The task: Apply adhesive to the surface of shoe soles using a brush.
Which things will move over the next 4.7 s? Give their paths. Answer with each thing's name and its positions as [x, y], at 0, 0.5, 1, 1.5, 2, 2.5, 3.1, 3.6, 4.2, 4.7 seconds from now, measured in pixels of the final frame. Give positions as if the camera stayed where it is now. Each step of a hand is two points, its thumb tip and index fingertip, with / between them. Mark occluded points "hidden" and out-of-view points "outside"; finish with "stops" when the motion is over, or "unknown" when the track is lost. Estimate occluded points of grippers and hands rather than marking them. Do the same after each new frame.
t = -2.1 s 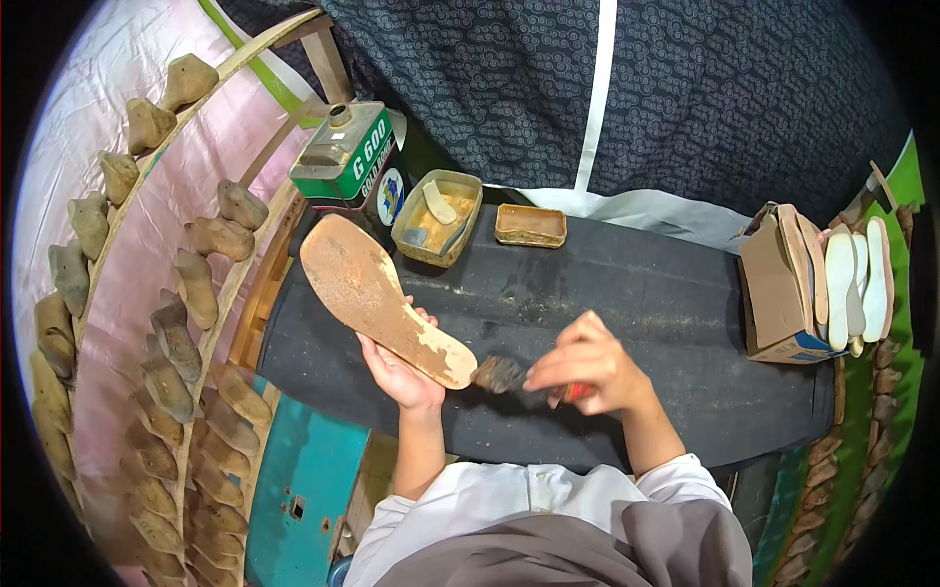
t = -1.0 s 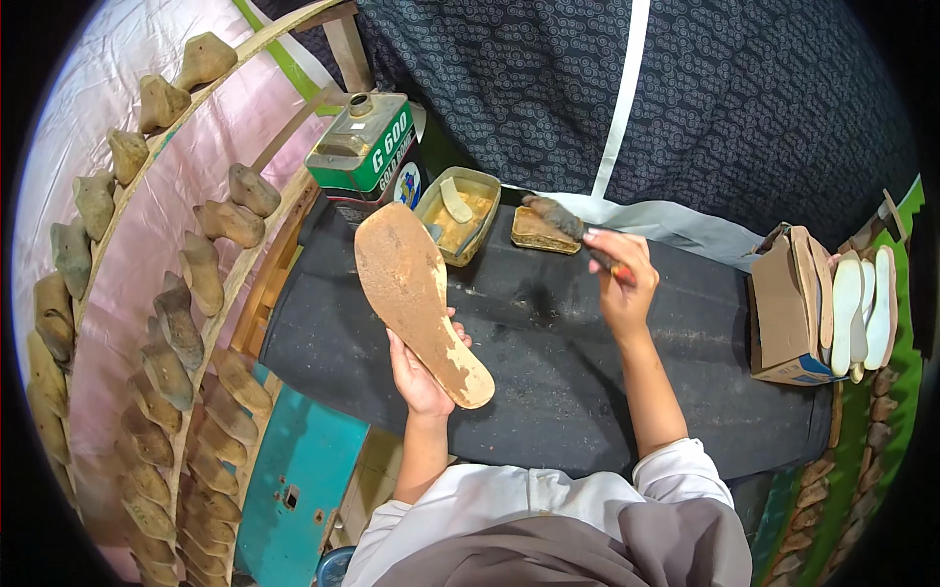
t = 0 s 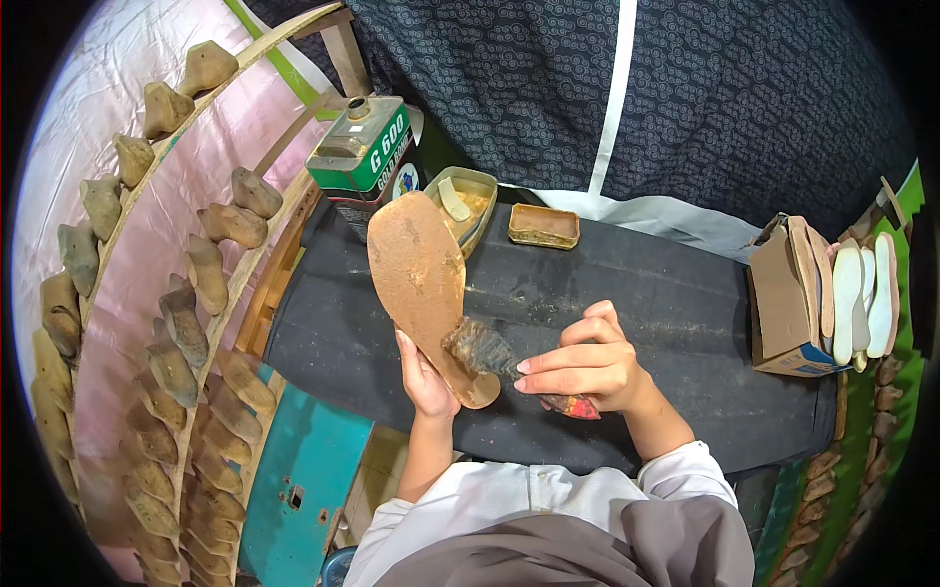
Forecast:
brown glue-coated shoe sole: [429, 302] [413, 301] [401, 305] [402, 302] [398, 301] [388, 306] [384, 310] [393, 311] [405, 308] [411, 304]
red-handled glue brush: [514, 368] [519, 386] [516, 390] [511, 386] [517, 385] [517, 397] [538, 391] [559, 342] [577, 233] [588, 220]
left hand: [392, 335]/[417, 298] [386, 340]/[415, 302] [377, 341]/[394, 304] [373, 335]/[400, 302] [370, 335]/[397, 299] [364, 340]/[389, 302] [357, 343]/[377, 305] [366, 342]/[393, 304] [380, 338]/[403, 306] [388, 330]/[409, 300]
right hand: [537, 398]/[521, 385] [539, 409]/[521, 401] [538, 415]/[515, 409] [534, 414]/[514, 406] [542, 410]/[526, 401] [546, 420]/[525, 415] [563, 417]/[539, 406] [566, 371]/[563, 351] [577, 239]/[575, 224] [595, 224]/[596, 213]

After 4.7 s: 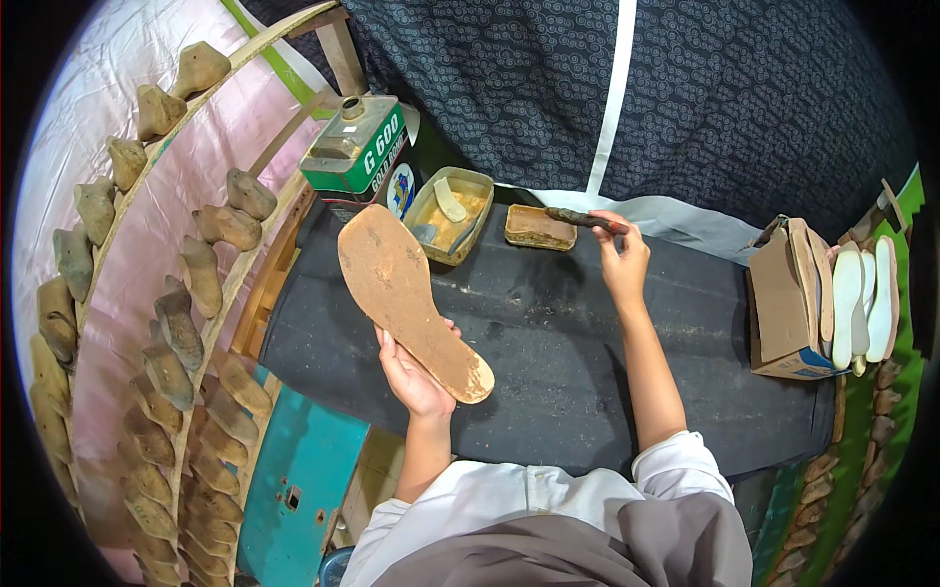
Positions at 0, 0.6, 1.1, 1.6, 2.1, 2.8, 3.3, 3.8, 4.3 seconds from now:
brown glue-coated shoe sole: [407, 307] [411, 299] [404, 300] [410, 300] [395, 302] [403, 303] [388, 305] [386, 309] [370, 325]
red-handled glue brush: [587, 222] [534, 388] [526, 385] [532, 404] [537, 394] [529, 379] [538, 405] [525, 416] [530, 407]
left hand: [383, 334]/[404, 303] [390, 325]/[396, 289] [382, 328]/[385, 290] [388, 328]/[395, 292] [372, 331]/[391, 296] [378, 333]/[394, 295] [364, 337]/[386, 299] [364, 340]/[382, 301] [355, 357]/[366, 315]
right hand: [594, 226]/[595, 215] [547, 408]/[535, 386] [540, 406]/[525, 391] [560, 412]/[530, 411] [551, 414]/[536, 399] [545, 404]/[531, 394] [557, 417]/[538, 412] [556, 425]/[523, 427] [557, 422]/[527, 419]

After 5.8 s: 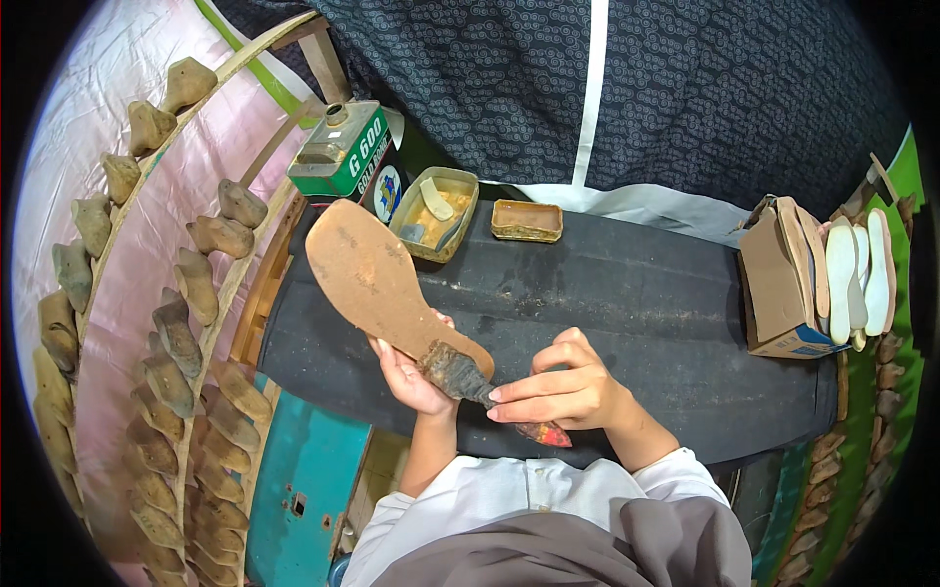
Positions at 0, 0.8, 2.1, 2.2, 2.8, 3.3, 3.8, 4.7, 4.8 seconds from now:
brown glue-coated shoe sole: [389, 295] [394, 293] [424, 295] [423, 296] [457, 294] [464, 296] [436, 305] [423, 359] [422, 368]
red-handled glue brush: [491, 395] [507, 383] [509, 357] [522, 375] [550, 321] [551, 323] [567, 223] [544, 226] [544, 226]
left hand: [373, 345]/[386, 304] [387, 340]/[381, 300] [394, 338]/[394, 301] [408, 345]/[417, 300] [427, 339]/[443, 302] [428, 336]/[443, 298] [405, 339]/[418, 303] [402, 396]/[424, 362] [402, 404]/[426, 369]
right hand: [521, 417]/[500, 414] [526, 412]/[508, 401] [524, 394]/[515, 375] [530, 404]/[518, 387] [557, 366]/[552, 352] [559, 363]/[556, 340] [571, 236]/[565, 219] [577, 255]/[579, 220] [583, 261]/[587, 226]

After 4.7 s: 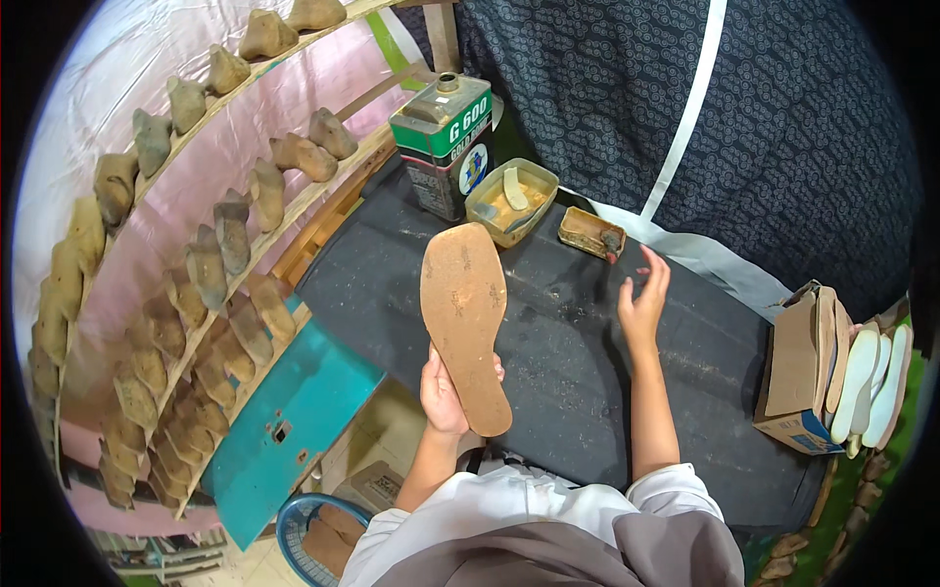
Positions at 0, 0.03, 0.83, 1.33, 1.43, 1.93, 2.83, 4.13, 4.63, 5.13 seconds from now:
brown glue-coated shoe sole: [466, 326] [462, 334] [395, 523] [326, 570] [320, 571] [334, 557] [327, 559] hidden hidden hidden
left hand: [435, 352]/[467, 327] [432, 359]/[467, 335] [398, 557]/[380, 531] outside/[324, 580] outside/[322, 580] [340, 566]/[334, 560] [331, 573]/[329, 571] [646, 477]/[647, 473] [651, 452]/[653, 448] [619, 466]/[621, 461]
right hand: [630, 279]/[643, 248] [635, 286]/[648, 255] [485, 572]/[448, 522] outside/[365, 572] outside/[356, 570] [371, 580]/[352, 560] [363, 571]/[347, 553] [806, 447]/[815, 439] [806, 352]/[822, 347] [813, 362]/[825, 356]

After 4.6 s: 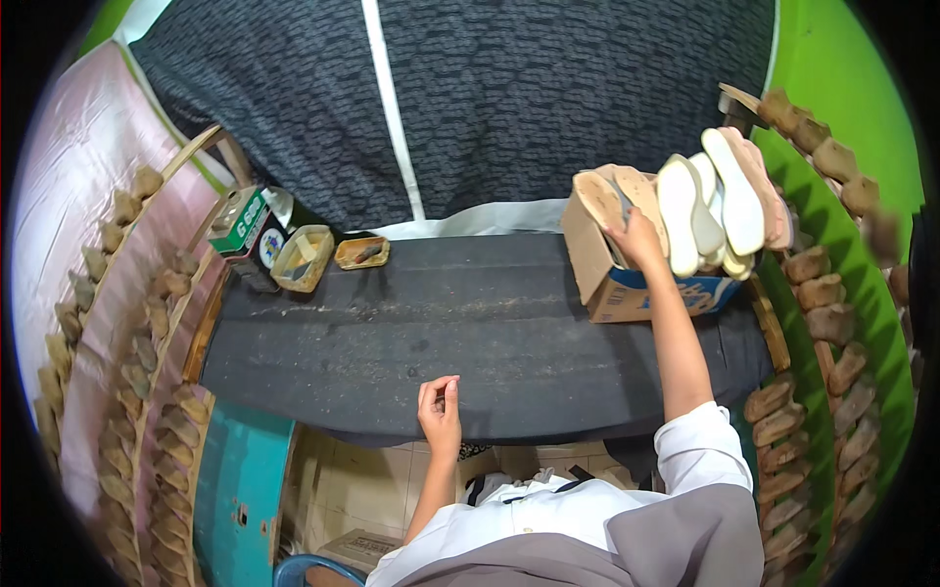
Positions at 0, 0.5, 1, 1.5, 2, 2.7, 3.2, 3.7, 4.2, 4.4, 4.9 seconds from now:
red-handled glue brush: [370, 252] [370, 252] [370, 252] [370, 252] [375, 254] [376, 248] [312, 286] [321, 290] [340, 317] [352, 315] [366, 320]
light tan shoe sole: [607, 210] [617, 203] [485, 263] [334, 344] [328, 329] [330, 322] [324, 309] [331, 305] [350, 305] [361, 310] [361, 293]
left hand: [454, 383]/[457, 380] [439, 408]/[442, 404] [434, 402]/[434, 390] [320, 370]/[350, 349] [311, 338]/[348, 333] [313, 333]/[354, 331] [305, 323]/[347, 321] [309, 319]/[354, 320] [328, 323]/[370, 319] [338, 326]/[380, 321] [342, 313]/[386, 306]
right hand: [608, 229]/[630, 215] [615, 231]/[634, 219] [513, 322]/[523, 271] [355, 384]/[356, 333] [368, 277]/[375, 244] [382, 259]/[371, 244] [321, 308]/[309, 285] [328, 313]/[317, 292] [354, 337]/[337, 316] [364, 344]/[350, 323] [382, 350]/[366, 331]

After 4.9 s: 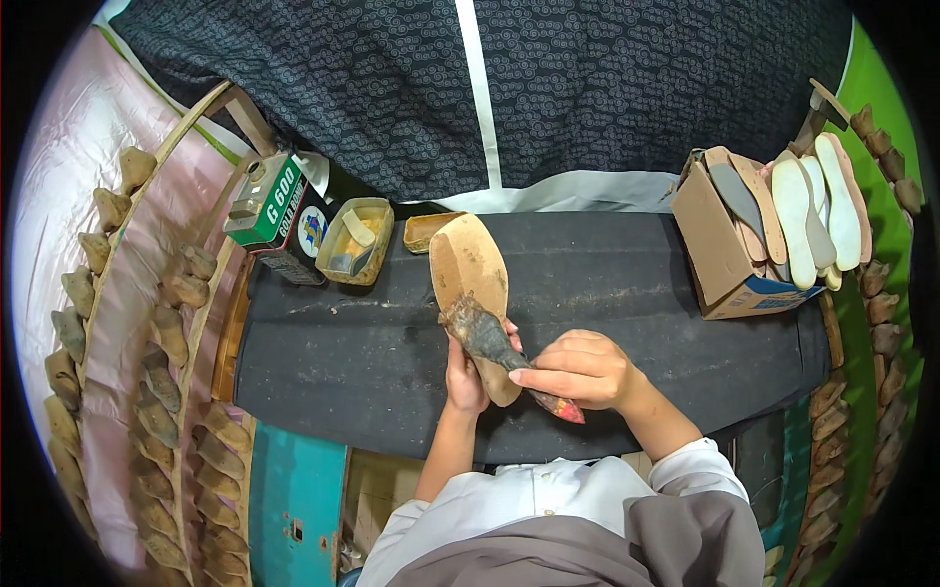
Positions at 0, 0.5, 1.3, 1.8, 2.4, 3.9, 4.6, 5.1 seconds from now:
red-handled glue brush: [510, 358] [526, 363] [557, 365] [569, 328] [578, 296] [529, 332] [528, 346] [518, 346]
light tan shoe sole: [474, 305] [485, 300] [495, 320] [511, 330] [504, 326] [474, 338] [472, 337] [468, 346]
left hand: [442, 330]/[500, 316] [449, 327]/[508, 312] [449, 340]/[511, 330] [463, 347]/[527, 339] [458, 343]/[520, 337] [432, 364]/[493, 343] [428, 364]/[490, 343] [425, 370]/[488, 351]
right hand: [536, 395]/[522, 378] [544, 394]/[537, 376] [559, 395]/[557, 376] [571, 365]/[570, 353] [580, 337]/[579, 313] [547, 360]/[543, 340] [547, 372]/[543, 358] [544, 377]/[536, 360]

